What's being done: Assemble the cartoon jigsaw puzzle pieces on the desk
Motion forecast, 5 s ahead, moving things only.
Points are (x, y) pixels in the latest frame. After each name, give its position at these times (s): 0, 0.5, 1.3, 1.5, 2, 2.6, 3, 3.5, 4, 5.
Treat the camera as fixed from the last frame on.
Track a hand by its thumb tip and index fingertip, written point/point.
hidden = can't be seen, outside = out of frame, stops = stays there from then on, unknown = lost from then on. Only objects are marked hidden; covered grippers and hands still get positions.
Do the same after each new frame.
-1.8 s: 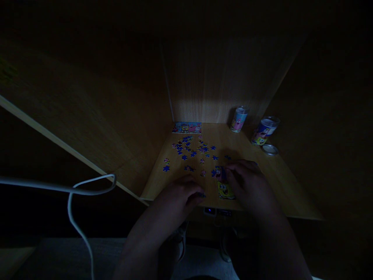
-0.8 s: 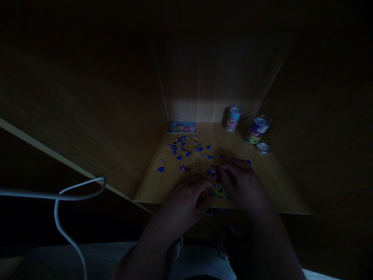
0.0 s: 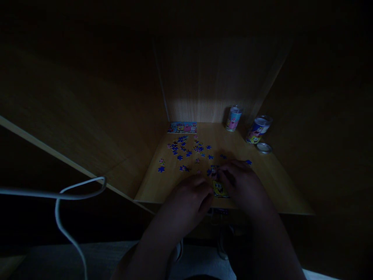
left hand: (209, 198)/(211, 205) (213, 200)/(216, 205) (190, 180)/(200, 180) (193, 181)/(202, 183) (190, 178)/(199, 181) (170, 171)/(177, 176) (195, 179)/(199, 177) (196, 179)/(191, 178) (197, 178)/(194, 179) (200, 179)/(205, 178)
right hand: (220, 172)/(219, 176) (220, 174)/(218, 173) (219, 173)/(217, 172) (219, 173)/(217, 173) (219, 172)/(218, 173) (229, 168)/(224, 169) (228, 169)/(224, 170) (226, 169)/(221, 171) (221, 171)/(218, 174) (220, 175)/(215, 176)

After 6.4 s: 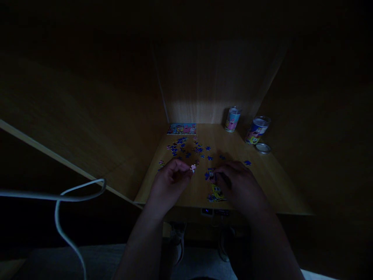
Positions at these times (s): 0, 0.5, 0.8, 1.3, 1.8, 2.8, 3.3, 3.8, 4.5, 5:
blue edge puzzle piece: (210, 198) (213, 190) stops
pink puzzle piece: (193, 168) (205, 181) (208, 188) (207, 187) (202, 177) (208, 187) stops
left hand: (191, 172)/(189, 169) (203, 187)/(207, 182) (208, 195)/(210, 192) (206, 190)/(208, 188) (200, 181)/(202, 179) (205, 189)/(211, 190) (192, 172)/(199, 174) (191, 171)/(197, 172) (194, 173)/(199, 175) (205, 185)/(210, 186)
right hand: (218, 175)/(215, 177) (223, 171)/(221, 172) (223, 171)/(221, 172) (223, 171)/(221, 173) (223, 171)/(220, 172) (223, 171)/(220, 171) (223, 171)/(221, 172) (223, 171)/(221, 172) (221, 171)/(217, 169) (219, 172)/(216, 171)

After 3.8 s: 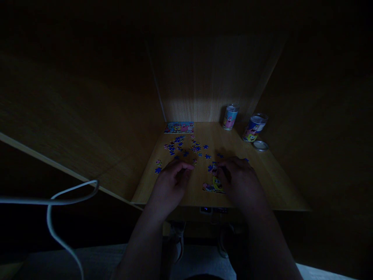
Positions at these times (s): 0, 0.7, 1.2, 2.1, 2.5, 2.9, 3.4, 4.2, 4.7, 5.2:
left hand: (188, 170)/(194, 171) (191, 172)/(196, 174) (202, 184)/(207, 185) (204, 186)/(208, 184) (206, 192)/(207, 187) (199, 182)/(208, 187) (204, 188)/(208, 186) (203, 190)/(207, 189) stops
right hand: (220, 169)/(218, 171) (219, 169)/(215, 167) (216, 171)/(214, 170) (218, 174)/(211, 172) (210, 183)/(206, 174) stops

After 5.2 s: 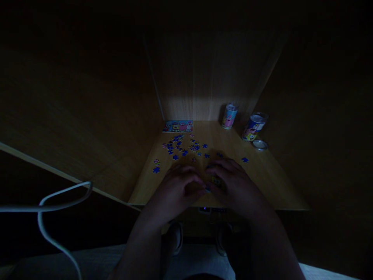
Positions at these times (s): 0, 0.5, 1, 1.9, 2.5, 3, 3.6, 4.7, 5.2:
blue and pink puzzle piece: hidden hidden hidden (176, 168) (179, 174) (180, 175) (181, 179) stops
left hand: (204, 191)/(206, 189) (204, 191)/(205, 189) (204, 191)/(206, 189) (159, 179)/(164, 176) (175, 177)/(180, 178) (175, 177)/(181, 180) (181, 194)/(187, 201) unknown
right hand: (210, 182)/(206, 174) (210, 182)/(206, 175) (210, 182)/(206, 174) (220, 165)/(217, 169) (218, 166)/(216, 168) (224, 163)/(219, 166) (270, 152)/(256, 166) (243, 158)/(241, 169) (244, 158)/(241, 167)

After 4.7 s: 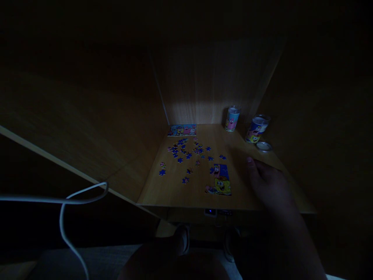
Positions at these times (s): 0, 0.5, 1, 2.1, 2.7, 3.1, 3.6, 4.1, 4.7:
pink patterned puzzle piece: (198, 163) (198, 163) hidden (202, 171) (203, 173) (207, 186) stops
right hand: (246, 160)/(244, 171) (246, 160)/(244, 169) (231, 173)/(221, 157) (231, 170)/(231, 158) (231, 170)/(231, 159) (232, 170)/(232, 158) (232, 170)/(232, 159) (232, 170)/(231, 159) (233, 168)/(233, 161)

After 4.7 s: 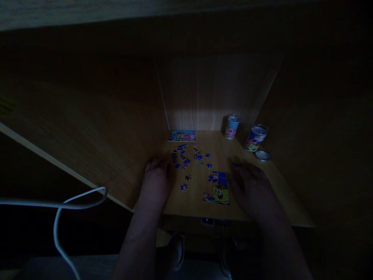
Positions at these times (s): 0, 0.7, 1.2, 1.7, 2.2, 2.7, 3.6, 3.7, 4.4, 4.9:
pink puzzle piece: (195, 145) (195, 145) (196, 154) (197, 164) (199, 177) (202, 179) (208, 182) stops
left hand: (169, 167)/(171, 168) (170, 167)/(172, 167) (170, 168)/(171, 167) (171, 168)/(171, 165) (178, 168)/(180, 167) (200, 181)/(203, 180) (206, 184)/(207, 184) (207, 185)/(208, 184) (208, 186)/(215, 185) (200, 187)/(216, 186)
right hand: (232, 177)/(232, 169) (226, 162)/(223, 165) (192, 145)/(196, 140) unknown

